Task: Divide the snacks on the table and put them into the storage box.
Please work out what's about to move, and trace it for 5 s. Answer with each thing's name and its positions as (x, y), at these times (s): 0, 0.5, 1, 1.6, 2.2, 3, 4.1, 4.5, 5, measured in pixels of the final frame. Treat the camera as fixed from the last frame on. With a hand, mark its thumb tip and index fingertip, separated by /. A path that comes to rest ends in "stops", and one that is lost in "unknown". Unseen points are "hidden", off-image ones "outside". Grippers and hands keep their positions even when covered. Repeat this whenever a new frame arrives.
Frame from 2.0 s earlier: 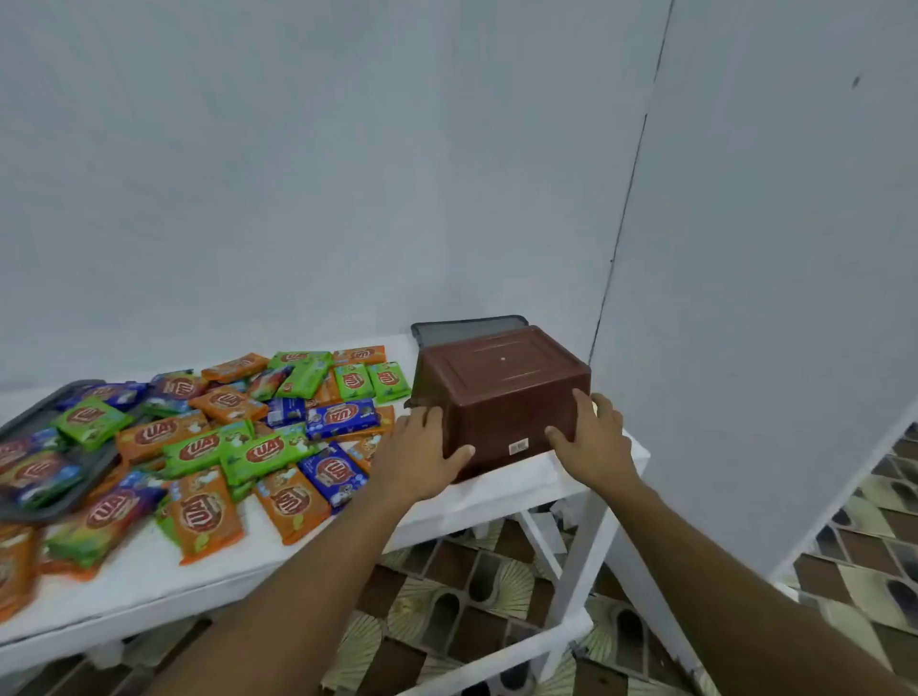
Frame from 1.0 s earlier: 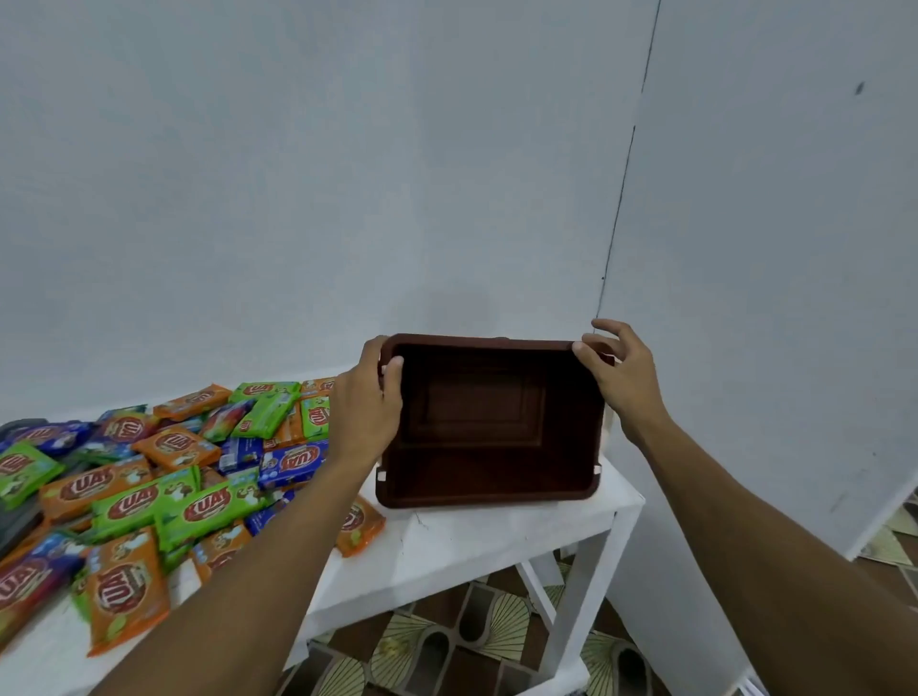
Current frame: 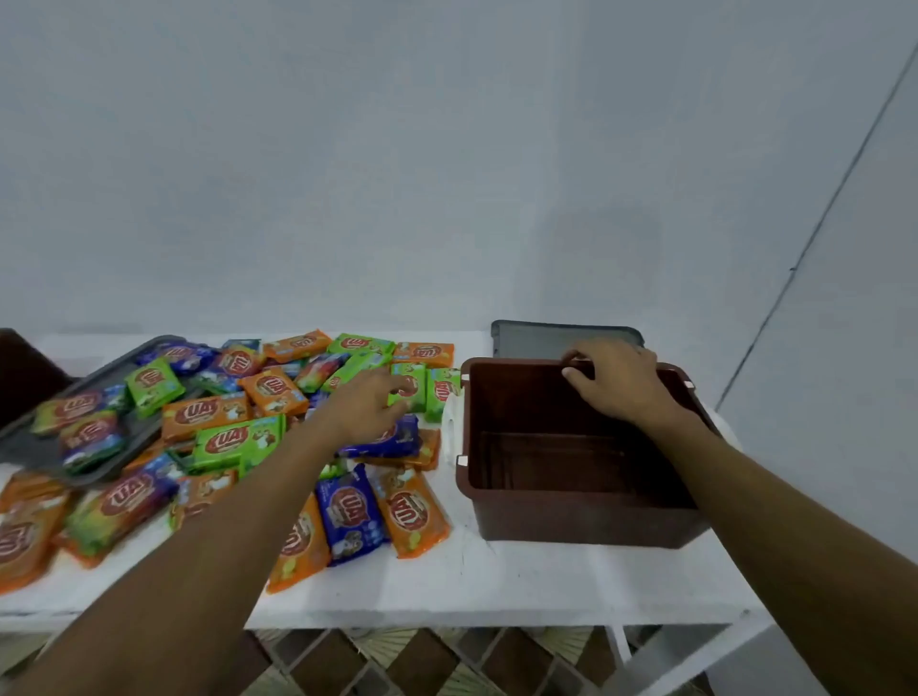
green snack packet: (289, 463) (294, 461) (262, 412) (483, 356) (523, 451) stops
blue snack packet: (382, 438) (382, 438) (368, 427) (604, 405) (616, 458) (609, 451) stops
green snack packet: (354, 372) (354, 372) (354, 372) (354, 372) (354, 372) (354, 372) (321, 362) (319, 359) (437, 319)
green snack packet: (407, 386) (407, 386) (407, 386) (407, 386) (407, 386) hidden (406, 387) (404, 382) (549, 338)
left hand: (407, 399)/(409, 386) (303, 485)/(313, 426) (272, 439)/(279, 382) (496, 351)/(499, 334) (528, 471)/(534, 424) (510, 396)/(512, 383) (310, 350)/(320, 356) (314, 341)/(311, 348) (449, 304)/(453, 303)
right hand: (566, 366)/(566, 359) (399, 421)/(392, 399) (364, 457)/(372, 410) (589, 425)/(600, 400) (616, 478)/(610, 430) (589, 411)/(578, 410) (408, 402)/(391, 351) (399, 379)/(389, 347) (555, 341)/(541, 332)

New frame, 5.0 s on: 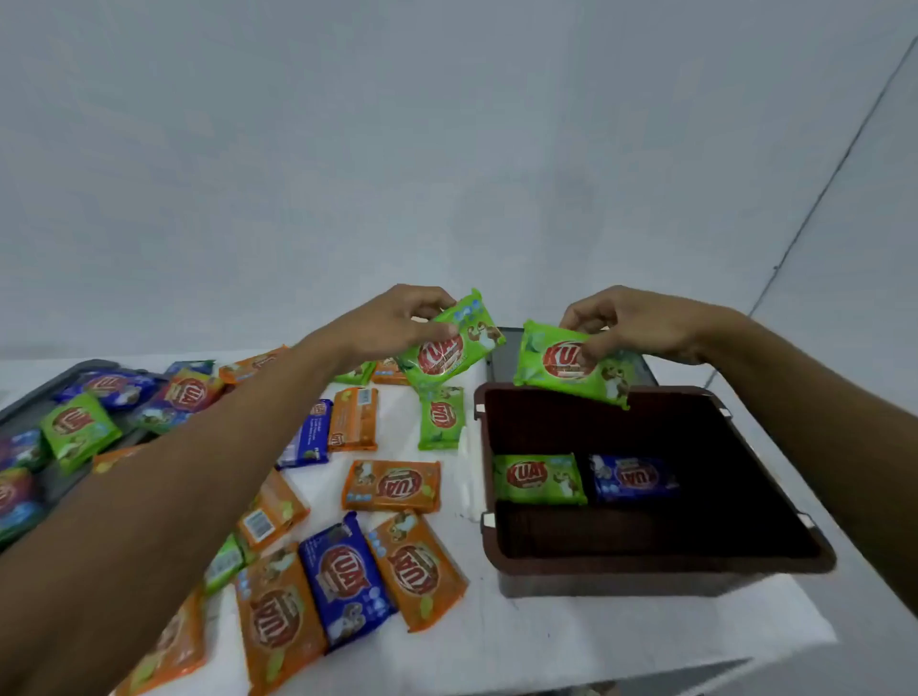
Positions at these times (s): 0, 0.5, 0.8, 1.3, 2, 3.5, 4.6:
green snack packet: (446, 346) (555, 520) (546, 531) (552, 541) stops
green snack packet: (574, 363) (665, 529) (658, 543) stops
orange snack packet: (353, 418) (353, 418) (353, 418) (353, 418) (361, 419) (356, 362) (542, 472)
orange snack packet: (392, 485) (392, 485) (392, 485) (392, 485) (392, 485) (460, 393) (633, 472)
left hand: (459, 327)/(462, 324) (567, 509)/(577, 489) (556, 511)/(565, 506) (549, 512)/(554, 503) (360, 438)/(362, 428) (371, 382)/(365, 346) (545, 499)/(555, 433)
right hand: (583, 367)/(565, 356) (677, 528)/(638, 506) (664, 529)/(648, 533) (653, 503)/(631, 504) (492, 412)/(492, 415) (438, 386)/(447, 382) (641, 501)/(626, 445)

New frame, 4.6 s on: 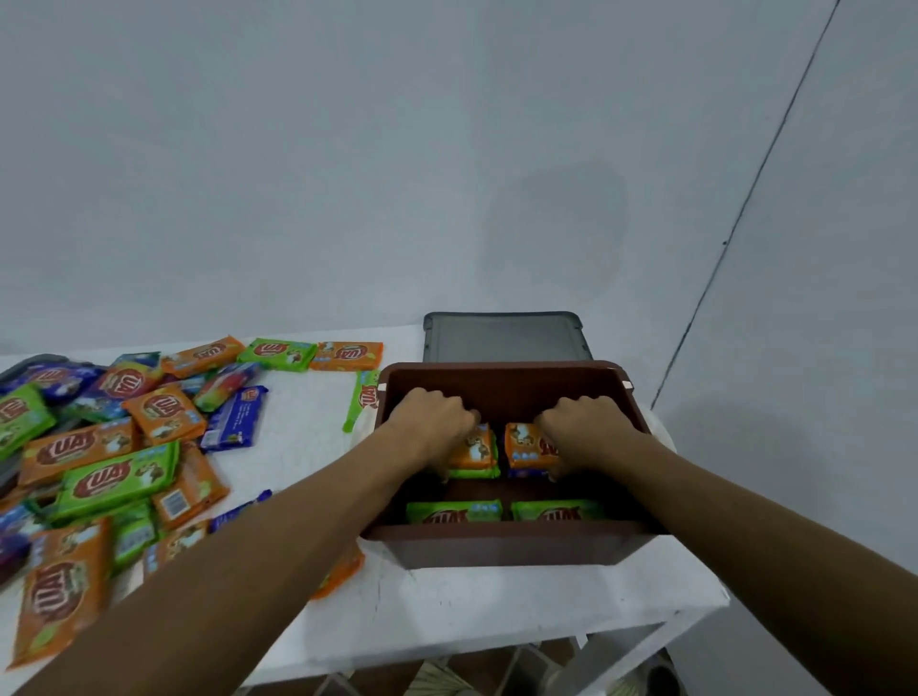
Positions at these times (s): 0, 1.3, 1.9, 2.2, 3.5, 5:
blue snack packet: (241, 511) (218, 546) (149, 498) (156, 469) (456, 506) (444, 508)
orange snack packet: (337, 571) (337, 571) (308, 537) (261, 463) (556, 505) hidden
green snack packet: (115, 481) (115, 481) (115, 481) (115, 481) (115, 481) (133, 471)
left hand: (452, 473)/(469, 410) (225, 537)/(235, 494) (164, 482)/(193, 458) (172, 452)/(178, 446) (453, 498)/(469, 487) (152, 489)/(167, 453)
right hand: (546, 474)/(540, 420) (296, 458)/(294, 447) (279, 554)/(275, 496) (244, 461)/(249, 430) (568, 487)/(548, 494) (281, 439)/(282, 439)

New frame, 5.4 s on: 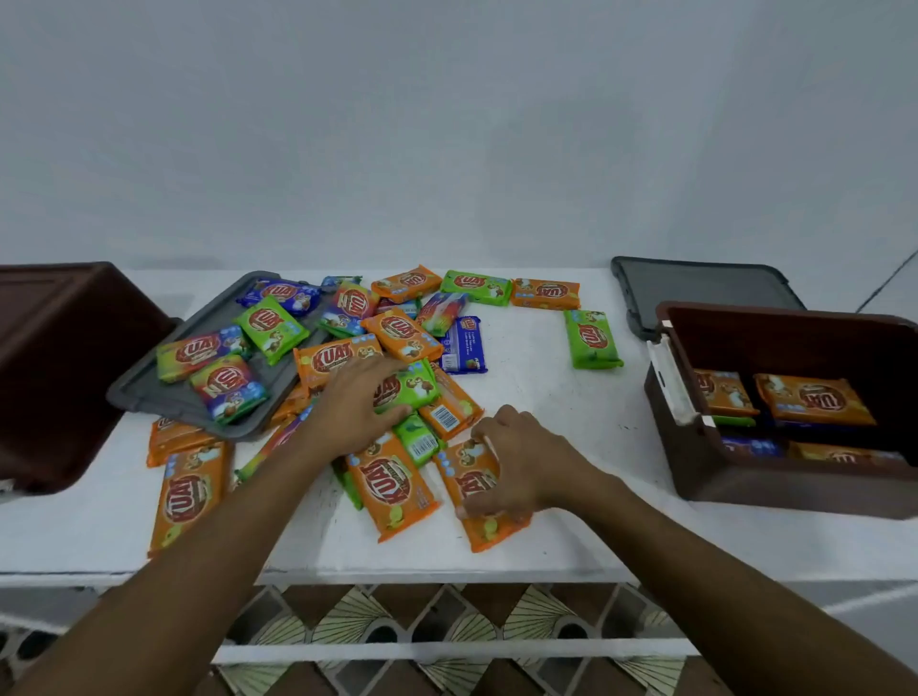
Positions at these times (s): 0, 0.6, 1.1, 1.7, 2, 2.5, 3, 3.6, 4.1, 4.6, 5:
orange snack packet: (390, 484) (390, 484) (405, 459) (602, 324) (788, 333) (739, 384) (732, 389) (727, 385) (717, 383) stops
orange snack packet: (480, 491) (514, 448) (512, 442) (718, 298) (840, 344) (841, 379) (818, 392) (819, 390) (809, 393) stops
green snack packet: (397, 389) (411, 367) (395, 376) (395, 376) (395, 376) (395, 376) (395, 376) (395, 376) (395, 376) (395, 372) (363, 382)
left hand: (410, 408)/(405, 365) (441, 379)/(419, 353) (450, 450)/(430, 368) (610, 348)/(616, 267) (771, 365)/(792, 290) (737, 403)/(742, 357) (735, 421)/(753, 345) (736, 406)/(717, 356) (560, 363)/(546, 341) (410, 395)/(399, 329) (383, 404)/(365, 338)
right hand: (455, 507)/(471, 428) (487, 450)/(513, 398) (489, 443)/(509, 394) (723, 289)/(741, 271) (841, 327)/(878, 319) (848, 360)/(860, 354) (811, 418)/(782, 354) (816, 417)/(794, 364) (713, 337)/(703, 335) (496, 413)/(484, 390) (439, 438)/(438, 396)

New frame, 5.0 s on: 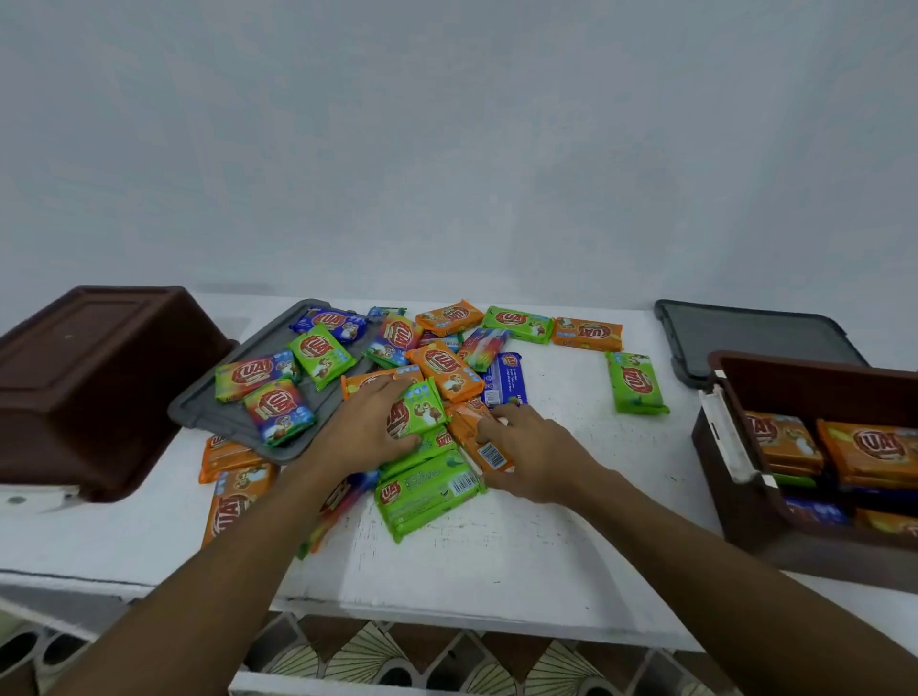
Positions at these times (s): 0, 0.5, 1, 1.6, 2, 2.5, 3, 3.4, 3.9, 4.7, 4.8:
green snack packet: (406, 413) (434, 405) (585, 368) (815, 468) (804, 512) (811, 518) stops
orange snack packet: (482, 438) (545, 401) (747, 359) outside outside outside stops
blue snack packet: (503, 379) (503, 379) (503, 379) (503, 379) (503, 379) (503, 379) (497, 371) (491, 365) (516, 350) (765, 338) (806, 368)
green snack packet: (635, 382) (635, 382) (635, 382) (635, 382) (635, 382) (635, 382) (635, 382) (640, 379) (634, 354) (917, 384) outside
left hand: (424, 437)/(410, 369) (451, 426)/(436, 360) (616, 376)/(595, 332) (857, 464)/(840, 458) (839, 517)/(813, 506) (776, 423)/(772, 419) (569, 387)/(528, 353) (515, 374)/(511, 337) (530, 319)/(529, 324) (803, 369)/(783, 302) (843, 403)/(834, 337)
right hand: (479, 476)/(479, 432) (558, 381)/(545, 374) (746, 356)/(749, 352) outside/(890, 485) outside/(901, 516) (902, 456)/(877, 455) (736, 333)/(749, 338) (653, 384)/(613, 346) (633, 352)/(630, 329) outside/(904, 360) outside

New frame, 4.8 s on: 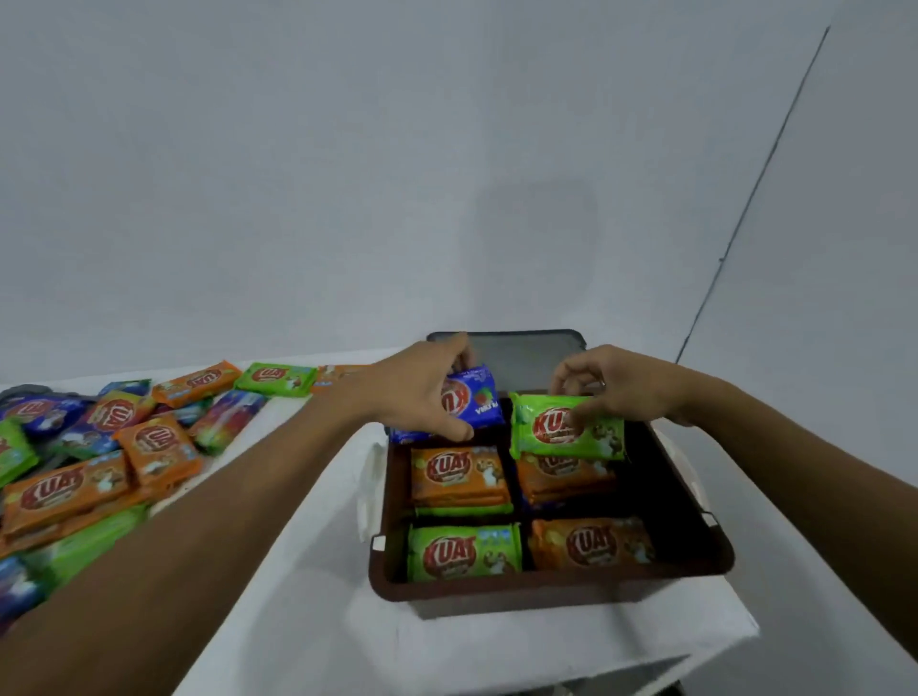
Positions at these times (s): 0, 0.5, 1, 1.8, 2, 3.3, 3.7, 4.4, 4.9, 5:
blue snack packet: (450, 403) (476, 463) (474, 462) (464, 459) stops
green snack packet: (567, 426) (565, 457) (565, 456) (556, 458) stops
rainbow snack packet: (227, 419) (227, 419) (227, 419) (227, 419) (238, 404) (331, 356) (450, 390) (459, 543) stops
orange snack packet: (337, 377) (337, 377) (337, 377) (337, 377) (349, 378) (431, 341) (567, 428) (592, 534) stops
left hand: (473, 434)/(470, 369) (491, 482)/(496, 429) (481, 492)/(496, 422) (295, 437)/(286, 413) (254, 432)/(240, 401) (352, 363)/(338, 336) (471, 364)/(469, 365) (487, 520)/(493, 511) (459, 473)/(465, 438) (452, 458)/(455, 437)
right hand: (563, 423)/(555, 403) (566, 452)/(560, 424) (568, 486)/(558, 427) (407, 382)/(400, 382) (365, 377)/(358, 375) (419, 351)/(394, 295) (571, 425)/(540, 388) (587, 509)/(568, 504) (562, 472)/(552, 456) (551, 463)/(541, 452)

